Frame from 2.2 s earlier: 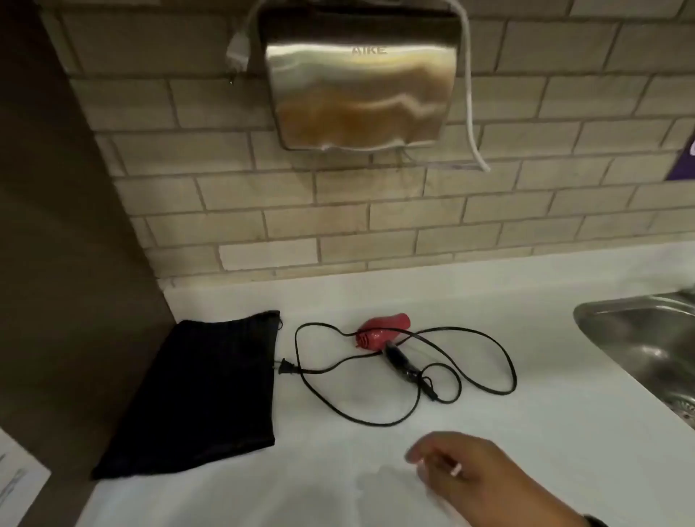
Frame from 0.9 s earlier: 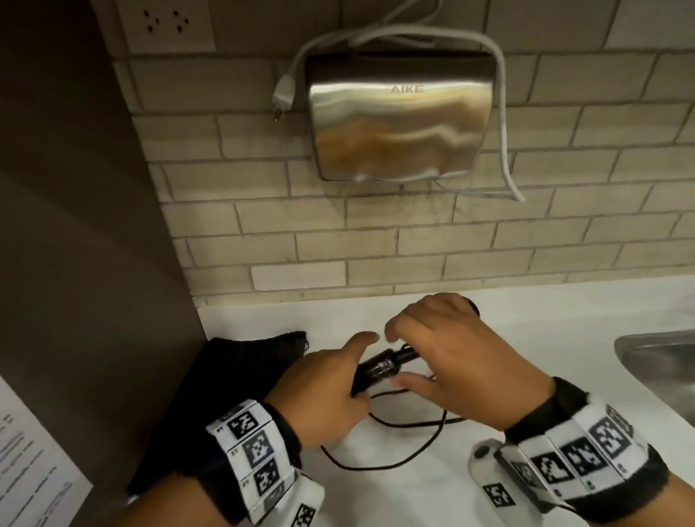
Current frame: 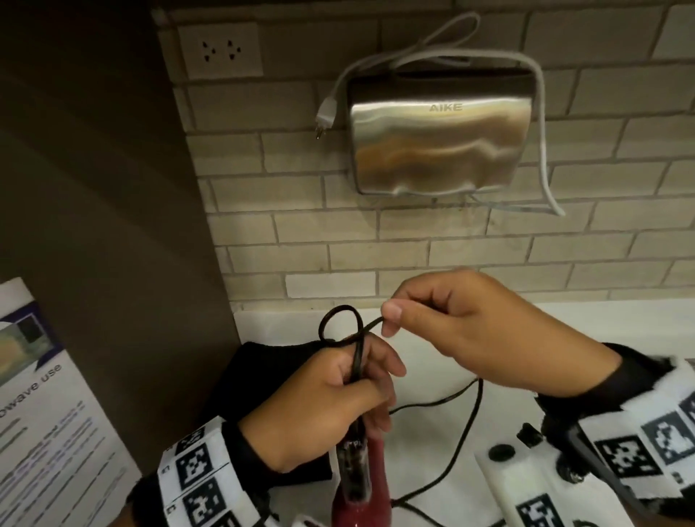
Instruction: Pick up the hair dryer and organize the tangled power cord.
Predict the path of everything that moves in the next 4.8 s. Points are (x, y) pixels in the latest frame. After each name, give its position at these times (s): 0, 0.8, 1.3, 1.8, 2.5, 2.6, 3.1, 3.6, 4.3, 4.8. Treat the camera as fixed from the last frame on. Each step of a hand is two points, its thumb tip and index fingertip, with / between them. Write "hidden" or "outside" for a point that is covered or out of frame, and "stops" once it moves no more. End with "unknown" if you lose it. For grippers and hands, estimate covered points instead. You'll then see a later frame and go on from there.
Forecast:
red hair dryer with black cord: (359, 484) (341, 505) (320, 497) (335, 489) (330, 434) (321, 438) (349, 503) (337, 471) (326, 485) (335, 482)
left hand: (385, 384)/(395, 381) (350, 329)/(382, 358) (302, 282)/(329, 284) (318, 305)/(324, 342) (300, 269)/(345, 266) (333, 289)/(370, 302) (366, 329)/(355, 367) (304, 276)/(345, 281) (379, 342)/(364, 382) (303, 274)/(307, 308)
right hand: (385, 302)/(389, 337) (394, 336)/(386, 334) (373, 379)/(366, 390) (383, 314)/(373, 334) (343, 404)/(372, 410) (347, 385)/(366, 384) (378, 329)/(380, 321) (365, 348)/(345, 329) (371, 346)/(381, 336) (377, 355)/(358, 343)

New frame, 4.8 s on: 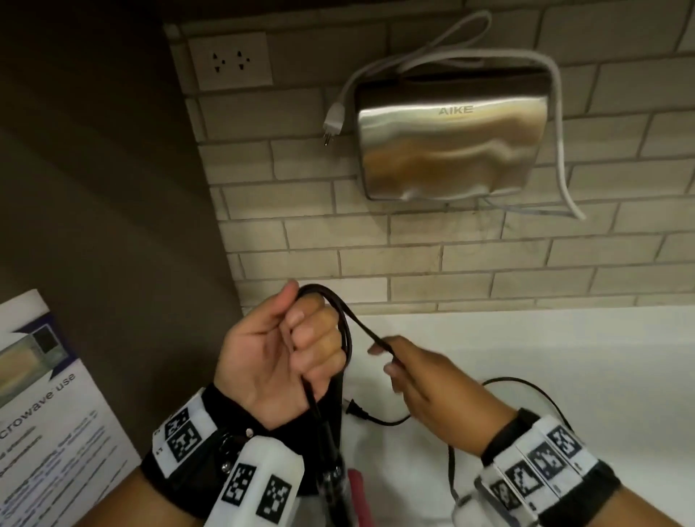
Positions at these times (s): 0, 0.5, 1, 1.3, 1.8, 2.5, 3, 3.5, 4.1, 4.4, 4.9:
red hair dryer with black cord: (342, 500) (318, 449) (368, 509) (334, 493) (337, 448) (330, 498) (332, 429) (363, 499) (339, 516) (336, 457) (354, 517)
left hand: (309, 285)/(312, 320) (361, 317)/(385, 334) (370, 328)/(344, 368) (311, 276)/(304, 312) (359, 325)/(375, 350) (311, 271)/(292, 331) (315, 264)/(341, 288) (372, 300)/(379, 365) (298, 260)/(299, 299) (301, 265)/(322, 287) (356, 313)/(380, 382)
right hand: (386, 365)/(367, 353) (385, 390)/(398, 387) (399, 311)/(401, 313) (409, 330)/(394, 318) (372, 383)/(380, 376) (394, 331)/(374, 322) (385, 404)/(392, 400) (374, 314)/(385, 304) (383, 372)/(373, 369) (368, 416)/(364, 406) (364, 346)/(383, 325)

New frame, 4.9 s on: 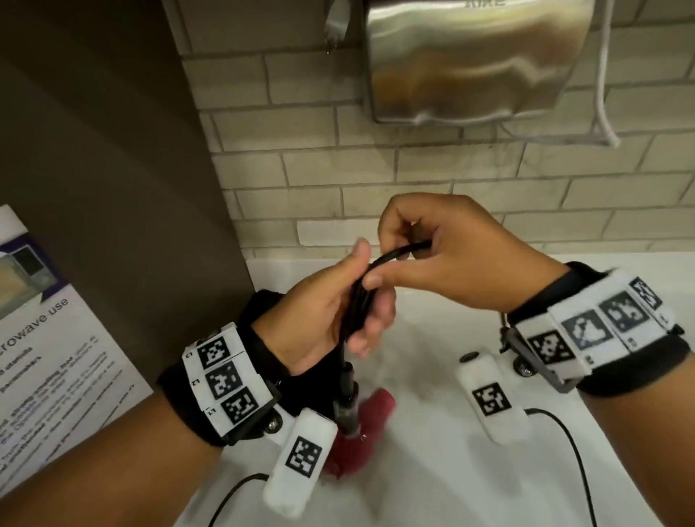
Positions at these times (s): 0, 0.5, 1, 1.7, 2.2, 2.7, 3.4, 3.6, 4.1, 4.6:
red hair dryer with black cord: (355, 432) (333, 456) (349, 388) (356, 439) (357, 429) (358, 388) (344, 413) (357, 419) (317, 414) (373, 290)
left hand: (361, 240)/(385, 310) (316, 221)/(314, 272) (350, 240)/(360, 277) (423, 287)/(413, 311) (389, 279)/(377, 231) (370, 266)/(379, 260) (351, 267)/(364, 243) (338, 265)/(346, 224) (348, 278)/(337, 226) (348, 287)/(340, 220)
right hand: (368, 272)/(389, 252) (404, 308)/(387, 315) (414, 358)/(401, 352) (382, 285)/(385, 273) (375, 245)/(402, 230) (384, 240)/(409, 231) (404, 206)/(390, 236) (396, 229)/(356, 261) (367, 260)/(350, 272) (387, 308)/(357, 243)

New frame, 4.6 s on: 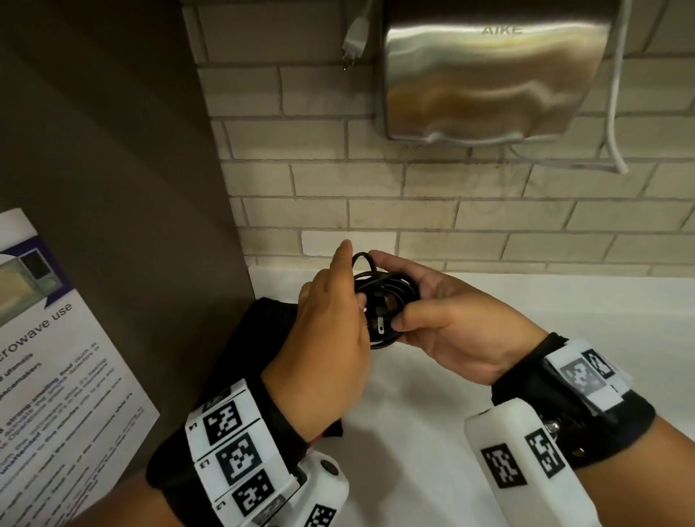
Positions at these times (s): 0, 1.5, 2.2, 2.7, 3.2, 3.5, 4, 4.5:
red hair dryer with black cord: (382, 308) (350, 425) (354, 413) (333, 415) (356, 438) (364, 452) (372, 425) (368, 416)
left hand: (357, 303)/(351, 235) (350, 292)/(364, 287) (346, 278)/(365, 266) (350, 292)/(353, 271) (377, 304)/(394, 284) (383, 298)/(398, 279) (388, 295)/(410, 275) (384, 291)/(402, 276)
right hand: (396, 326)/(367, 259) (377, 318)/(383, 269) (373, 300)/(363, 273) (405, 302)/(409, 267) (509, 252)/(511, 225) (458, 282)/(454, 269) (407, 300)/(416, 284) (409, 296)/(398, 296)

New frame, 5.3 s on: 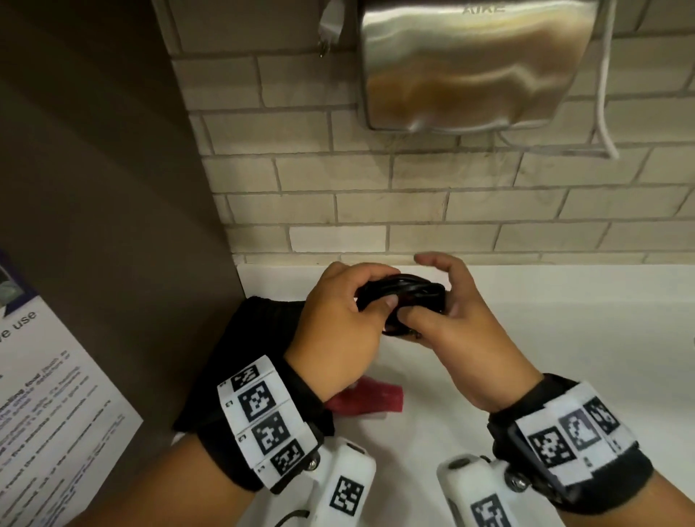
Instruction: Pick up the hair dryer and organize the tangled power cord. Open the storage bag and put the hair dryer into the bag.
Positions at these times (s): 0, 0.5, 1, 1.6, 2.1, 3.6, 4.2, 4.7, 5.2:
red hair dryer with black cord: (361, 398) (378, 355) (403, 358) (414, 383) (408, 386) (377, 383) stops
black drawstring storage bag: (252, 339) (252, 339) (252, 339) (252, 339) (252, 339) (281, 422) (305, 439) (300, 417) (277, 389)
left hand: (391, 293)/(401, 269) (414, 265)/(414, 256) (385, 269)/(392, 267) (300, 372)/(305, 361) (270, 382)/(274, 369) (281, 348)/(286, 356) (318, 357)/(308, 370) (268, 333)/(297, 299) (251, 328)/(236, 305)
right hand: (403, 312)/(411, 263) (438, 281)/(425, 247) (492, 286)/(499, 270) (550, 362)/(535, 357) (539, 359)/(547, 333) (310, 398)/(307, 401) (336, 337)/(322, 338) (332, 333)/(307, 334) (308, 380)/(280, 347)

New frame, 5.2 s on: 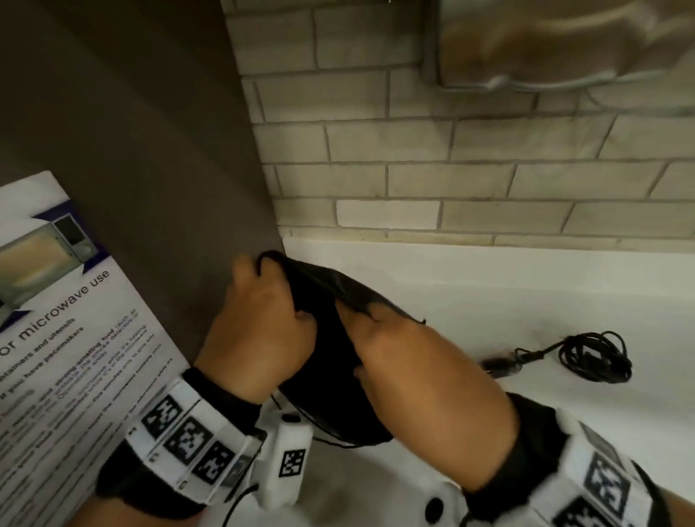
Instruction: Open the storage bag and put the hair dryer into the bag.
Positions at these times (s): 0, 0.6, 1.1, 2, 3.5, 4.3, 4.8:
red hair dryer with black cord: (501, 366) (501, 366) (458, 366) (496, 378) hidden hidden hidden
black drawstring storage bag: (331, 364) (368, 350) (363, 342) (371, 328) (398, 348) (345, 347) (352, 330)
left hand: (304, 301)/(289, 276) (313, 375)/(360, 300) (310, 358)/(346, 282) (347, 328)/(355, 261) (385, 374)/(395, 281) (443, 392)/(418, 289) (352, 284)/(331, 301)
right hand: (362, 357)/(333, 322) (492, 362)/(480, 318) (543, 379)/(525, 337) (588, 274)/(561, 284) (457, 329)/(465, 346) (411, 309)/(387, 324) (413, 289)/(407, 305)

